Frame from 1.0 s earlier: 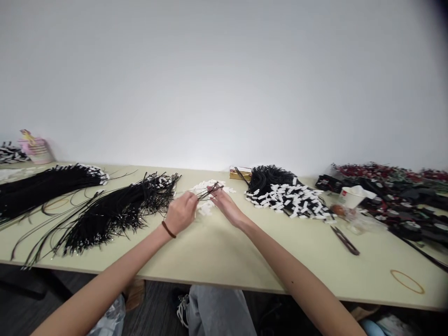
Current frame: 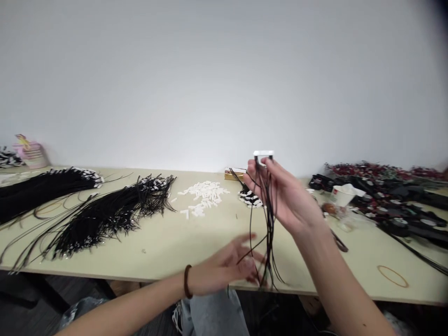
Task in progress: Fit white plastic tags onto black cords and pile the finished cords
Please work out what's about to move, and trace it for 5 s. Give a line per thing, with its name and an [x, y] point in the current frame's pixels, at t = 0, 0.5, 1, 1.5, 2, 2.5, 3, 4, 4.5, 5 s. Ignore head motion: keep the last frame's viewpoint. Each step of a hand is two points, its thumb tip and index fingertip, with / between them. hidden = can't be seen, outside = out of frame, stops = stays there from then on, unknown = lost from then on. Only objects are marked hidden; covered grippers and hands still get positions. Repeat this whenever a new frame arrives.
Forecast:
bundle of black cords: [270, 222] [237, 242] [236, 243] [234, 254] [233, 251] [236, 251] [234, 255] [226, 260] [224, 262] [228, 251]
white plastic tag: hidden hidden hidden hidden [214, 200] [224, 213] [222, 215] [221, 208] [222, 208] [218, 204]
left hand: [256, 269]/[262, 236] [217, 197]/[219, 206] [221, 206]/[223, 212] [227, 218]/[226, 225] [223, 220]/[223, 223] [222, 214]/[224, 219] [223, 214]/[224, 222] [222, 208]/[219, 214] [222, 208]/[220, 214] [221, 206]/[219, 210]
right hand: [265, 161]/[262, 162] [226, 200]/[226, 202] [220, 209]/[221, 216] [226, 208]/[225, 208] [217, 204]/[212, 200] [225, 210]/[228, 210] [223, 211]/[229, 214] [224, 216]/[222, 215] [223, 217]/[222, 215] [236, 203]/[231, 201]

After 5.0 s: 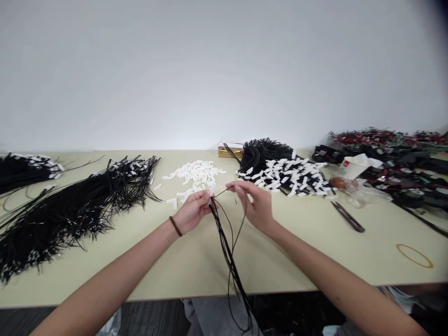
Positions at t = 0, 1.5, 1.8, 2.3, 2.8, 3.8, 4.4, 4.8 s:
white plastic tag: [211, 191] [215, 191] [215, 191] [217, 192] [218, 194] [219, 195] [220, 197] [217, 193]
left hand: [215, 193]/[213, 198] [216, 195]/[215, 200] [217, 194]/[214, 200] [218, 196]/[215, 204] [220, 198]/[216, 206] [219, 197]/[216, 206] [220, 198]/[218, 207] [216, 195]/[215, 203]
right hand: [236, 190]/[229, 188] [229, 199]/[231, 203] [231, 198]/[231, 202] [230, 196]/[230, 200] [229, 199]/[220, 194] [233, 202]/[221, 197] [232, 200]/[225, 200] [228, 201]/[224, 195]

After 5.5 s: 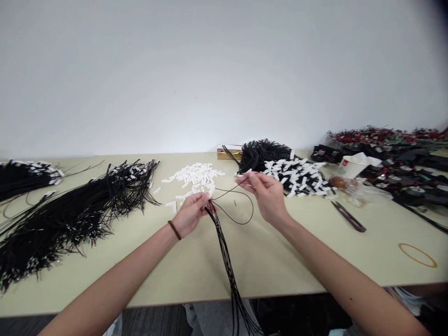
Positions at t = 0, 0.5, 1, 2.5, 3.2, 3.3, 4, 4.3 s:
bundle of black cords: [225, 254] [227, 257] [225, 256] [225, 258] [220, 262] [221, 261] [225, 260] [227, 261]
white plastic tag: [211, 191] [212, 193] [209, 191] [210, 191] [219, 200] [219, 199] [215, 194] [216, 195]
left hand: [213, 195]/[211, 200] [214, 196]/[213, 202] [210, 194]/[210, 199] [212, 195]/[210, 200] [221, 203]/[217, 210] [221, 204]/[217, 211] [217, 199]/[216, 203] [217, 199]/[217, 203]
right hand: [250, 174]/[245, 176] [257, 172]/[252, 170] [235, 195]/[237, 204] [235, 196]/[237, 203] [229, 201]/[228, 206] [230, 201]/[229, 207] [223, 212]/[218, 210] [220, 212]/[214, 212]

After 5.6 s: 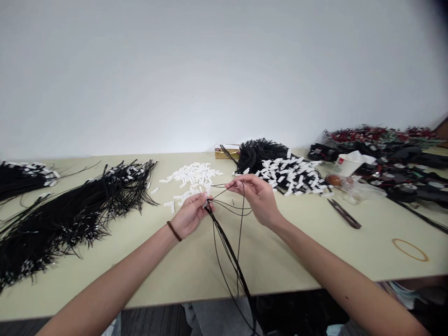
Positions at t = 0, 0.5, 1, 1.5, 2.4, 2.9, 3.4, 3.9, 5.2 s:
bundle of black cords: [229, 252] [218, 256] [218, 251] [219, 254] [218, 254] [219, 254] [220, 257] [222, 255] [221, 250]
white plastic tag: [209, 190] [209, 192] [209, 192] [208, 191] [208, 191] [211, 193] [217, 200] [214, 196] [207, 191]
left hand: [211, 194]/[209, 198] [210, 195]/[211, 200] [210, 195]/[209, 200] [211, 196]/[209, 200] [212, 196]/[207, 200] [213, 197]/[211, 202] [219, 203]/[216, 209] [216, 200]/[215, 205] [210, 195]/[209, 201]
right hand: [238, 184]/[234, 182] [221, 211]/[214, 214] [263, 165]/[257, 165] [234, 192]/[232, 196] [229, 197]/[229, 203] [231, 196]/[232, 203] [228, 202]/[228, 208] [224, 206]/[217, 203] [235, 192]/[234, 198]

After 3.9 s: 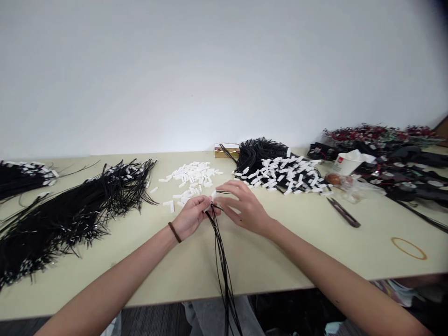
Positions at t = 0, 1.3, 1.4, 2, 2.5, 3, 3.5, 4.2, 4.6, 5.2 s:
white plastic tag: [214, 195] [206, 191] [205, 190] [205, 189] [205, 189] [206, 189] [216, 198] [213, 194] [211, 194] [208, 191]
left hand: [215, 199]/[214, 204] [210, 194]/[208, 200] [209, 194]/[207, 199] [209, 194]/[206, 198] [209, 193]/[206, 198] [210, 194]/[208, 199] [219, 202]/[217, 209] [215, 199]/[214, 205] [213, 197]/[212, 203] [211, 196]/[210, 200]
right hand: [223, 205]/[216, 202] [234, 191]/[233, 197] [231, 195]/[233, 203] [232, 195]/[234, 203] [232, 195]/[235, 203] [232, 193]/[234, 201] [225, 201]/[226, 205] [225, 199]/[222, 196] [218, 213]/[213, 213] [234, 189]/[227, 189]

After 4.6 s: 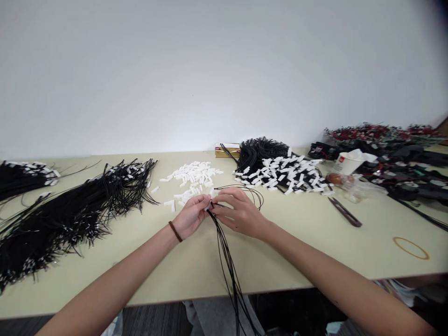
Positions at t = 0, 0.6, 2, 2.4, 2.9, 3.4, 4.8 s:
bundle of black cords: [225, 252] [226, 250] [225, 249] [223, 249] [222, 251] [224, 251] [229, 242]
right hand: [219, 213]/[214, 213] [235, 189]/[227, 189] [231, 196]/[230, 200] [230, 196]/[232, 200] [228, 201]/[228, 204] [227, 200]/[223, 198] [229, 194]/[233, 204]

